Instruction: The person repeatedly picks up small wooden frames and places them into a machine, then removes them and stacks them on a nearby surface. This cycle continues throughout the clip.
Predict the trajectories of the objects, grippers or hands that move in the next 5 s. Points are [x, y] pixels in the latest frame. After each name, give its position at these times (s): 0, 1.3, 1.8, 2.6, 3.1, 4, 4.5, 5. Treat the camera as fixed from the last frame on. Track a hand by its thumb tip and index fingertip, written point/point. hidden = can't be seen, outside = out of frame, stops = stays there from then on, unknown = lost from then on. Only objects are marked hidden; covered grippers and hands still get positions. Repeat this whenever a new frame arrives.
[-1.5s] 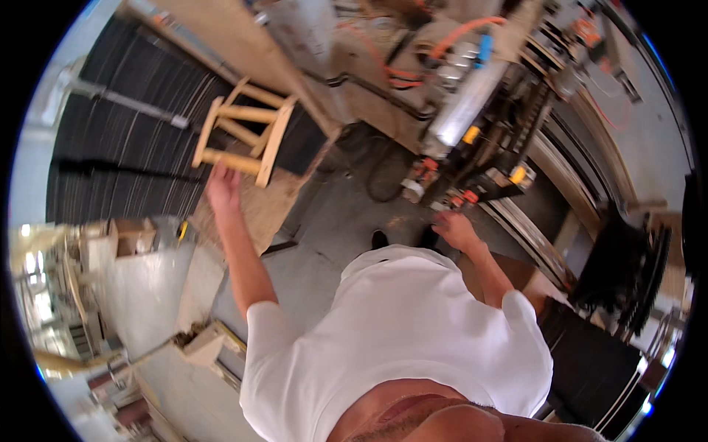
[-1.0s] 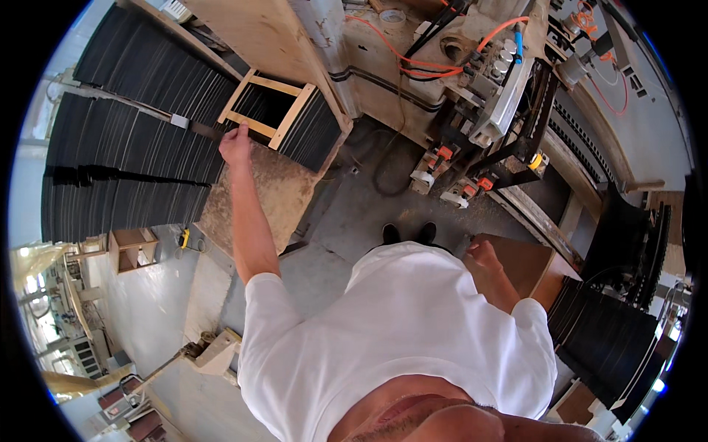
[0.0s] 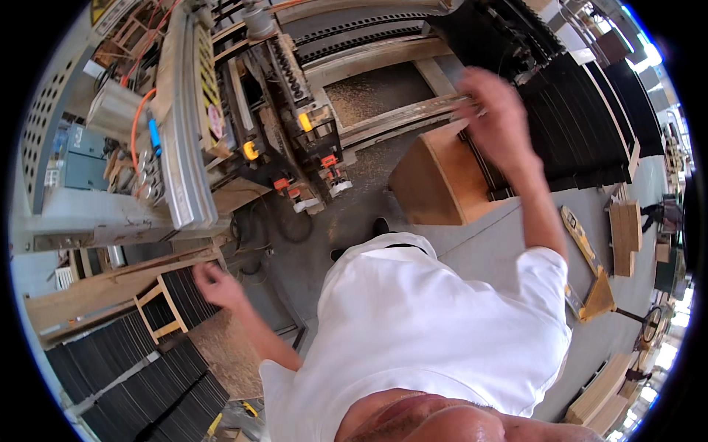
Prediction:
small wooden frame: [231, 41] [247, 43] [258, 72] [272, 128] [263, 191] [262, 193] [267, 201] [274, 202]
small wooden frame: [612, 116] [385, 38] [268, 64] [248, 62] [247, 46] [238, 42] stops
left hand: [211, 263]/[203, 262] [241, 57]/[244, 65] [268, 107]/[268, 102] [274, 174]/[271, 165] [271, 233]/[269, 224] [270, 231]/[270, 227] [278, 234]/[277, 230] [286, 230]/[285, 228]
right hand: [463, 107]/[465, 89] [395, 74]/[394, 62] [271, 89]/[270, 81] [257, 79]/[246, 73] [246, 63]/[237, 59] [235, 54]/[226, 50] [238, 51]/[228, 50] [235, 57]/[231, 52]

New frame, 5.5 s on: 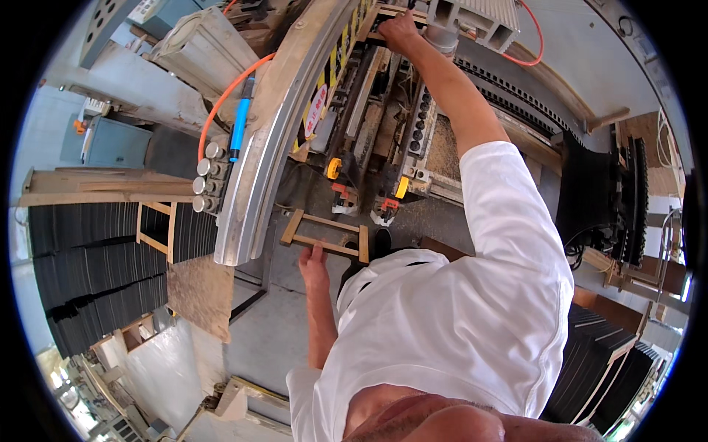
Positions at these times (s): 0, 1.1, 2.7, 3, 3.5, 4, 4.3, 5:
small wooden frame: [326, 234] [247, 258] [153, 218] [155, 224] stops
small wooden frame: [396, 27] [398, 28] [400, 29] [400, 29] [400, 29] [400, 29] [401, 32] [395, 99]
small wooden frame: hidden hidden [595, 389] [595, 389] [601, 382] [611, 379] [552, 296] [413, 104]
left hand: [318, 244]/[317, 238] [243, 284]/[240, 274] [182, 223]/[164, 210] [188, 221]/[166, 212] [383, 203]/[383, 191] [390, 47]/[396, 60] [387, 33]/[389, 44] [384, 130]/[387, 122]
right hand: [393, 37]/[387, 33] [375, 50]/[377, 39] [397, 282]/[400, 277] [461, 303]/[469, 293] [587, 393]/[596, 390] [573, 411]/[582, 411] [517, 346]/[527, 346] [407, 131]/[411, 121]

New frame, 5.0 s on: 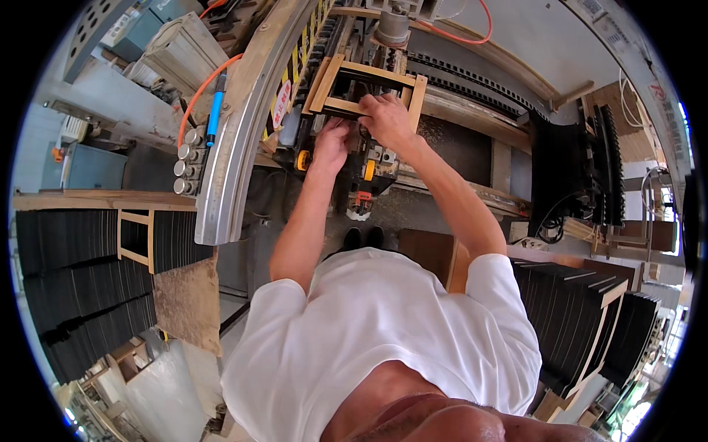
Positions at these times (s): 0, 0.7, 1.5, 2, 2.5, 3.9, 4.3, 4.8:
small wooden frame: [352, 91] [349, 189] [285, 241] [289, 229] [295, 222] [233, 268] [149, 278] [142, 239]
small wooden frame: [368, 93] [352, 72] [366, 35] [356, 28] [353, 29] stops
left hand: [345, 122]/[348, 114] [329, 207]/[332, 193] [271, 260]/[274, 252] [274, 247]/[276, 242] [284, 238]/[285, 233] [229, 296]/[223, 286] [147, 307]/[144, 298] [132, 258]/[136, 256]
right hand: [366, 118]/[368, 108] [350, 95]/[350, 86] [349, 48]/[346, 45] [350, 39]/[345, 37] [345, 41]/[338, 34] [342, 42]/[339, 37] [313, 230]/[314, 220] [361, 270]/[364, 264]

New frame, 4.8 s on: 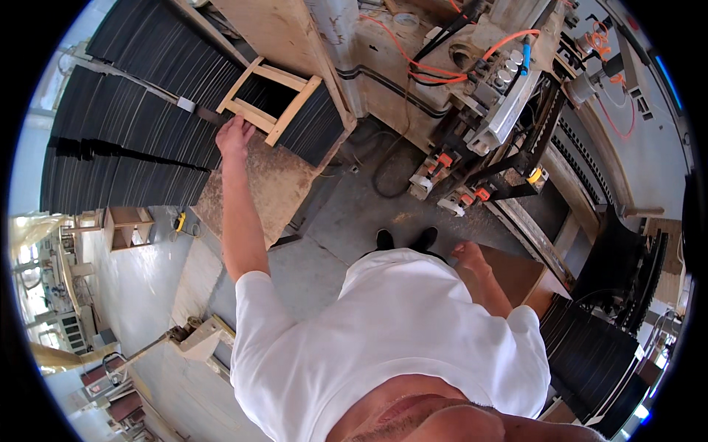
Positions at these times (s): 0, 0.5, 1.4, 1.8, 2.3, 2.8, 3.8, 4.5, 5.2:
small wooden frame: [548, 61] [548, 61] [548, 61] [548, 61] [547, 68] [547, 102] [530, 170] [463, 181] [447, 178]
small wooden frame: hidden hidden [621, 379] [618, 382] [635, 274] [590, 150] [548, 89] [549, 86] [549, 65]
left hand: [238, 113]/[240, 115] [296, 113]/[279, 98] [498, 188]/[498, 182] [536, 109]/[531, 109] [536, 67]/[529, 71] [529, 112]/[527, 114] [492, 183]/[492, 171] [422, 187]/[423, 178] [410, 185]/[410, 180]
right hand: [452, 255]/[456, 252] [447, 257]/[448, 258] [625, 374]/[629, 376] [611, 391]/[615, 389] [616, 304]/[625, 299] [578, 167]/[581, 162] [537, 101]/[537, 92] [538, 92]/[536, 86] [541, 68]/[539, 60]

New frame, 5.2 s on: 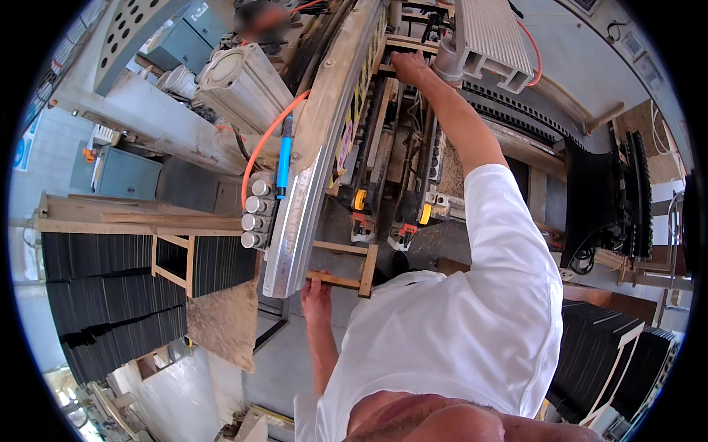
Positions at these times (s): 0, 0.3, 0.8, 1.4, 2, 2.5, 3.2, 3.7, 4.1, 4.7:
small wooden frame: [336, 264] [342, 258] [346, 264] [335, 272] [219, 307] [173, 254] [171, 260] stops
small wooden frame: hidden hidden hidden hidden hidden hidden [608, 384] [608, 384] [615, 369] [613, 311]
left hand: [315, 278]/[317, 271] [325, 273]/[326, 266] [336, 276]/[335, 270] [330, 285]/[328, 279] [216, 333]/[211, 325] [161, 274]/[164, 270] [196, 256]/[181, 247] [284, 266]/[276, 258] [405, 162]/[405, 155] [394, 67]/[397, 78]
right hand: [401, 69]/[395, 61] [398, 70]/[391, 60] [400, 66]/[394, 58] [401, 66]/[397, 59] [383, 126]/[381, 109] [390, 285]/[390, 270] [412, 290]/[416, 275] [569, 345]/[585, 338] [602, 385]/[611, 378] [583, 355]/[595, 348]

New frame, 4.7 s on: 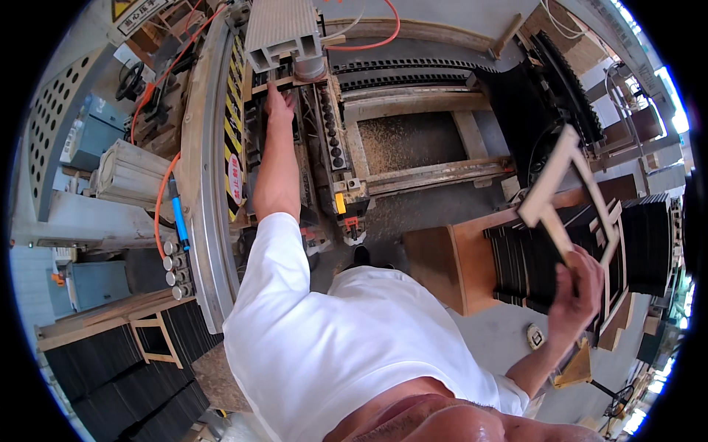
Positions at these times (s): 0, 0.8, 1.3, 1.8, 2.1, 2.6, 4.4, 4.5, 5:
small wooden frame: [277, 75] [299, 146] [306, 185] [303, 260] [288, 281] [289, 279] [266, 326] [240, 350] [155, 352]
small wooden frame: [573, 204] [308, 135] [297, 117] [283, 101] [284, 80] [275, 70] [273, 70] [271, 68] [245, 85]
left hand: [270, 83]/[279, 91] [306, 172]/[303, 162] [304, 206]/[301, 194] [309, 285]/[304, 271] [289, 300]/[287, 289] [287, 300]/[286, 292] [282, 337]/[276, 331] [253, 367]/[246, 360] [156, 370]/[156, 364]
right hand: [564, 265]/[572, 252] [324, 157]/[319, 147] [305, 137]/[299, 128] [291, 117]/[282, 110] [285, 95]/[278, 91] [278, 82]/[272, 78] [280, 78]/[273, 72] [278, 79]/[269, 69] [325, 240]/[319, 227]

